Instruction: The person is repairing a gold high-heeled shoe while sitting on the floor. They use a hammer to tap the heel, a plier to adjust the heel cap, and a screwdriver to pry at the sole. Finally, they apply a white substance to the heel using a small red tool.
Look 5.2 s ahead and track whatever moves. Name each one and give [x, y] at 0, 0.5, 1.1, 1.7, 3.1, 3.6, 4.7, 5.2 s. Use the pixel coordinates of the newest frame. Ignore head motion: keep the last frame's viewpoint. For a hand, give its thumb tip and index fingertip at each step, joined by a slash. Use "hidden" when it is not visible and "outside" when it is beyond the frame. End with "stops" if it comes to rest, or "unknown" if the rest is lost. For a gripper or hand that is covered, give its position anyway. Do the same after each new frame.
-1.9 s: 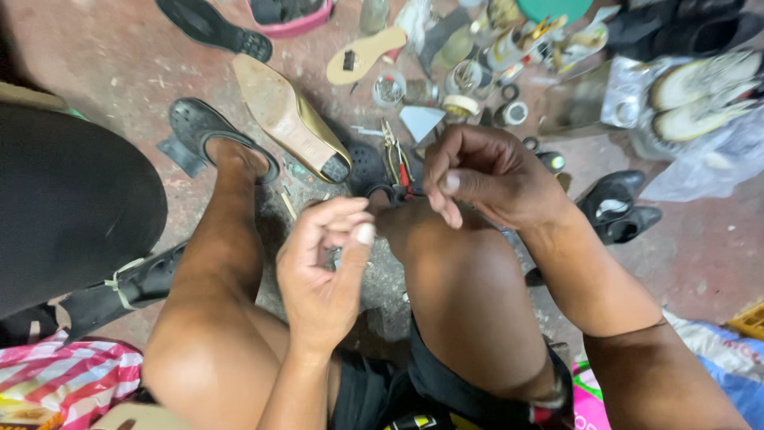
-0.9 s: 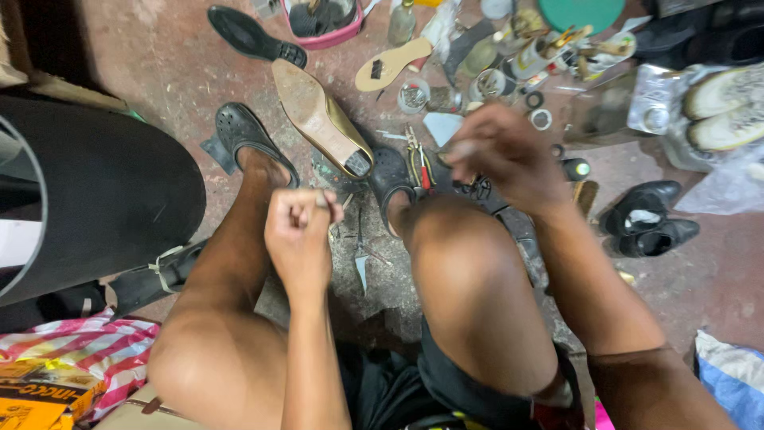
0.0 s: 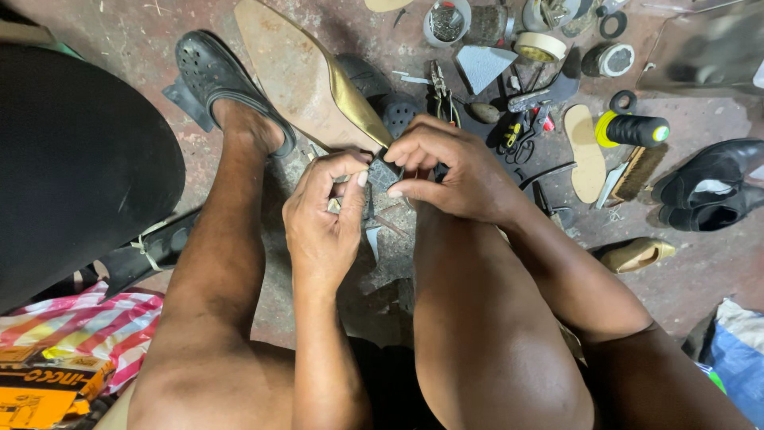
gold high-heeled shoe: [313, 86] [314, 89] [283, 111] [301, 87] [339, 64] [333, 58] [327, 70] [326, 71]
metal hammer with a curved head and wooden handle: [543, 193] [543, 193] [543, 193] [551, 213] [436, 426] outside outside [413, 382]
left hand: [359, 172]/[357, 161] [367, 177]/[361, 167] [355, 188]/[355, 187] [358, 182]/[358, 173] [368, 196]/[365, 186] [368, 193]/[363, 181] [381, 207]/[356, 176] [378, 201]/[352, 170]
right hand: [394, 195]/[391, 160] [395, 196]/[392, 161] [505, 217]/[513, 203] [548, 233]/[572, 214] [470, 314]/[490, 265] [464, 306]/[478, 267] [458, 303]/[467, 264] [453, 284]/[468, 238]

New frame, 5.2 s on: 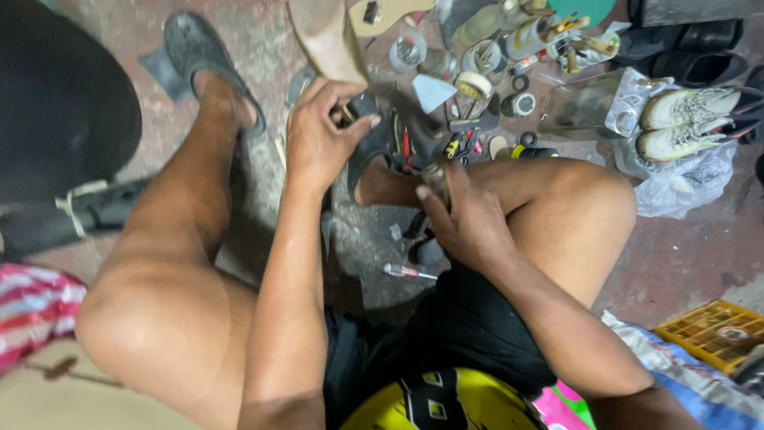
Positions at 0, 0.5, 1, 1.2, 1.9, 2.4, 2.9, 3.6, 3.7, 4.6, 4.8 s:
metal hammer with a curved head and wooden handle: [425, 153] [429, 149] [437, 146] [418, 145] [427, 157] [416, 145] [414, 144] [409, 141] [408, 139] [495, 123] [604, 123]
left hand: [375, 118]/[361, 86] [376, 116]/[360, 85] [375, 119]/[356, 81] [374, 115]/[342, 64] [372, 115]/[333, 58] [378, 116]/[338, 56] [376, 117]/[337, 56] [371, 124]/[332, 66] [373, 122]/[334, 62] [372, 119]/[352, 85] [374, 117]/[357, 90]
right hand: [426, 187]/[440, 154] [427, 185]/[440, 158] [429, 185]/[439, 165] [419, 184]/[430, 162] [419, 190]/[429, 160] [416, 185]/[431, 165] [414, 187]/[427, 161] [410, 190]/[423, 170] [408, 186]/[420, 167] [470, 171]/[467, 160] [556, 172]/[547, 157]

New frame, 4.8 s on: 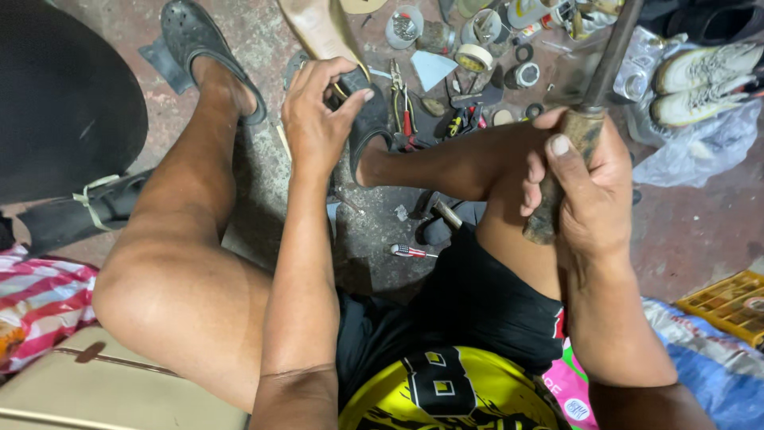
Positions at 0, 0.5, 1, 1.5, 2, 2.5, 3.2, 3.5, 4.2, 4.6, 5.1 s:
gold high-heeled shoe: [322, 31] [310, 28] [315, 27] [314, 34] [314, 27] [313, 34] [313, 35] [313, 31] [315, 35] [305, 24] [305, 25]
metal hammer with a curved head and wooden handle: [600, 86] [422, 106] [412, 94] [426, 85] [410, 92] [389, 127] [384, 127] [400, 119] [422, 109] [405, 101] [584, 117]
left hand: [367, 96]/[349, 68] [365, 102]/[321, 40] [367, 102]/[324, 41] [362, 104]/[317, 43] [364, 105]/[335, 50] [364, 106]/[344, 61] [363, 102]/[344, 63] [362, 102]/[329, 38] [358, 105]/[319, 39] [354, 102]/[315, 36] [357, 98]/[338, 67]
right hand: [552, 140]/[543, 126] [426, 165]/[427, 140] [419, 148]/[419, 127] [424, 153]/[425, 130] [410, 143]/[412, 131] [389, 172]/[402, 139] [380, 178]/[391, 150] [400, 171]/[406, 142] [410, 161]/[416, 132] [405, 154]/[412, 136] [570, 165]/[555, 131]

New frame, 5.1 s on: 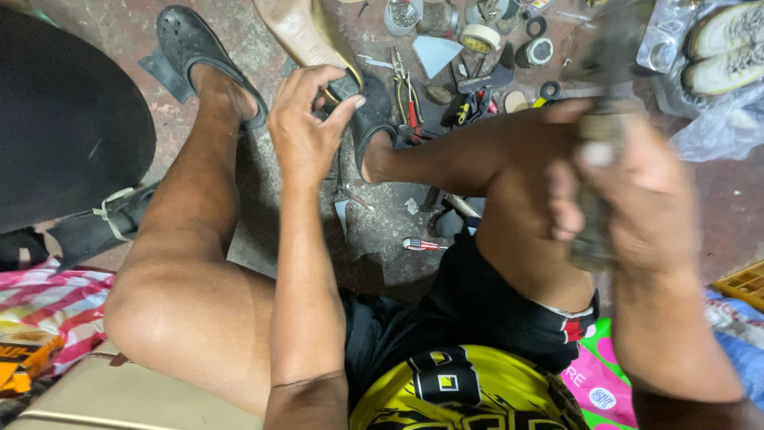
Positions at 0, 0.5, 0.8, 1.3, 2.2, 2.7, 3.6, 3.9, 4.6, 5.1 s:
gold high-heeled shoe: [303, 33] [327, 21] [318, 39] [299, 39] [276, 40] outside [503, 159] [505, 189] [473, 220] [574, 231]
metal hammer with a curved head and wooden handle: [609, 102] [565, 182] [511, 219] [490, 213] stops
cutting pliers with red and black handles: hidden hidden [459, 145] [459, 145] [431, 127] [544, 123] [603, 359] outside outside outside
left hand: [363, 101]/[341, 72] [343, 91]/[347, 92] [329, 99]/[326, 95] [352, 119]/[300, 76] [305, 88]/[268, 80] outside [528, 298]/[535, 272] [512, 313]/[531, 308] [477, 328]/[487, 348] [470, 312]/[493, 323]
right hand: [593, 159]/[575, 121] [567, 195]/[571, 189] [524, 231]/[537, 223] [497, 222]/[512, 207] [415, 150]/[421, 139] [496, 150]/[481, 143] [527, 301]/[542, 296] [562, 356]/[541, 329] [513, 428]/[463, 386] [509, 413]/[455, 371]

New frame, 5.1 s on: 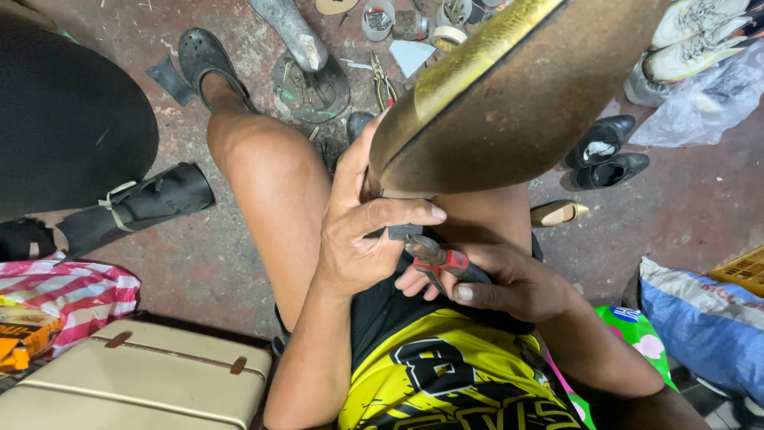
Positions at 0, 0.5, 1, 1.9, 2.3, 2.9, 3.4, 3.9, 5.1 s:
gold high-heeled shoe: [489, 113] [461, 108] [463, 101] [448, 108] [461, 113] [461, 114] [419, 145] [356, 115] [444, 116]
cutting pliers with red and black handles: [442, 263] [440, 241] [443, 235] [449, 230] [450, 238] [472, 229] [487, 237] [491, 223] [447, 215]
left hand: [417, 212]/[431, 210] [401, 216]/[427, 193] [396, 229]/[432, 189] [398, 227]/[430, 189] [398, 229]/[432, 194] [450, 246]/[442, 198] [425, 260]/[416, 222] [370, 238]/[361, 212] [425, 240]/[413, 202]
right hand: [455, 295]/[412, 277] [465, 261]/[451, 287] [474, 255]/[442, 280] [465, 260]/[459, 283] [457, 264]/[452, 280] [458, 266]/[437, 267] [428, 305]/[436, 313] [398, 276]/[413, 306] [424, 272]/[411, 267]

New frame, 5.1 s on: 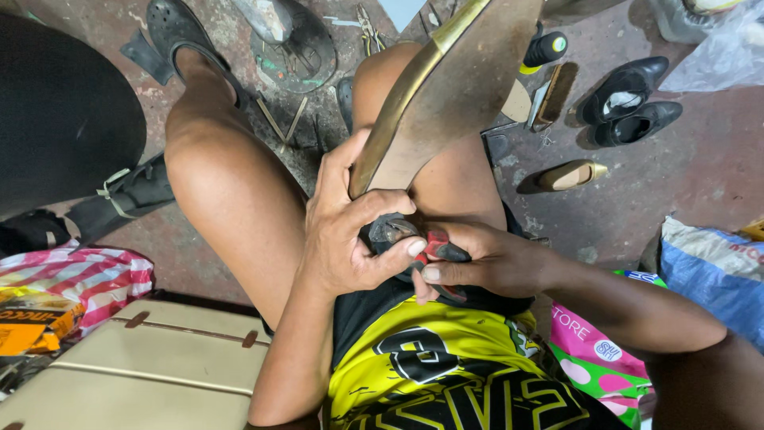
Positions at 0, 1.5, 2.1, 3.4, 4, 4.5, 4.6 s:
gold high-heeled shoe: [436, 102] [397, 152] [298, 131] [344, 86] [310, 93] [315, 84] [316, 73]
cutting pliers with red and black handles: [430, 251] [415, 274] [363, 267] [541, 177] hidden hidden hidden
left hand: [421, 242]/[406, 202] [416, 258]/[404, 226] [378, 243]/[373, 215] [327, 217]/[379, 177] [336, 203]/[355, 173] [312, 197]/[348, 167] [326, 192]/[360, 159]
right hand: [423, 273]/[411, 266] [411, 314]/[434, 312] [363, 296]/[383, 307] [547, 187]/[511, 191] [514, 115]/[502, 119] [577, 81]/[569, 65] [530, 107]/[522, 73]

